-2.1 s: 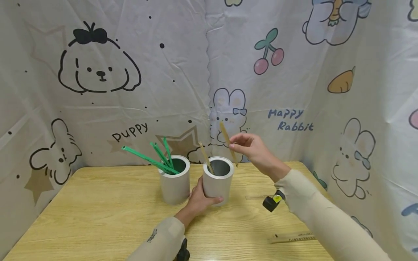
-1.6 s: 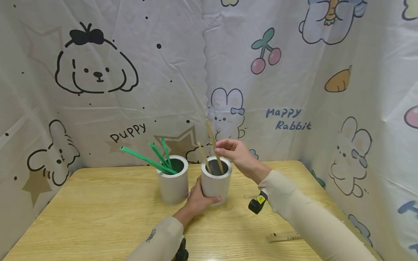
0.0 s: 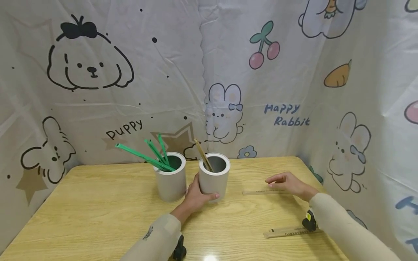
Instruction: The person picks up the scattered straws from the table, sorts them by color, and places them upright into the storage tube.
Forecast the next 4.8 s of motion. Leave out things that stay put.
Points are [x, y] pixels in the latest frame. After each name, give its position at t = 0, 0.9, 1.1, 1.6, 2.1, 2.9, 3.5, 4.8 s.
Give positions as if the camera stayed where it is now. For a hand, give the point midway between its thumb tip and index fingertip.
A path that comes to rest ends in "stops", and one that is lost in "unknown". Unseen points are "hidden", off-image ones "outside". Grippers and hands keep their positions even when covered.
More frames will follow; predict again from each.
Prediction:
brown paper-wrapped straw: [271, 191] [264, 184] [254, 171] [228, 130] [216, 144] hidden hidden hidden
brown paper-wrapped straw with black print: [290, 230] [290, 230] [290, 230] [290, 230] [290, 230] [290, 230] [290, 230] [251, 153]
right hand: [265, 181] [265, 183] [254, 170] [228, 136] [218, 151] [260, 181] [291, 220] [248, 150]

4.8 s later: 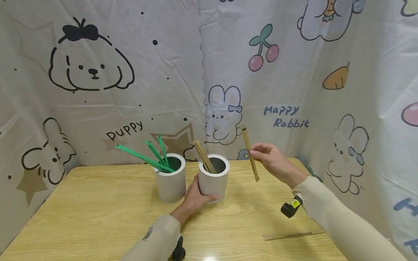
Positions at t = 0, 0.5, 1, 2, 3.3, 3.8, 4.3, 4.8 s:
brown paper-wrapped straw with black print: [251, 154] [223, 137] [220, 148] hidden hidden hidden hidden hidden
brown paper-wrapped straw with black print: [295, 236] [295, 236] [295, 236] [295, 236] [280, 198] [243, 128] [219, 134] [215, 145]
right hand: [248, 151] [223, 134] [220, 151] [273, 201] [281, 196] [244, 136] [221, 138] [218, 152]

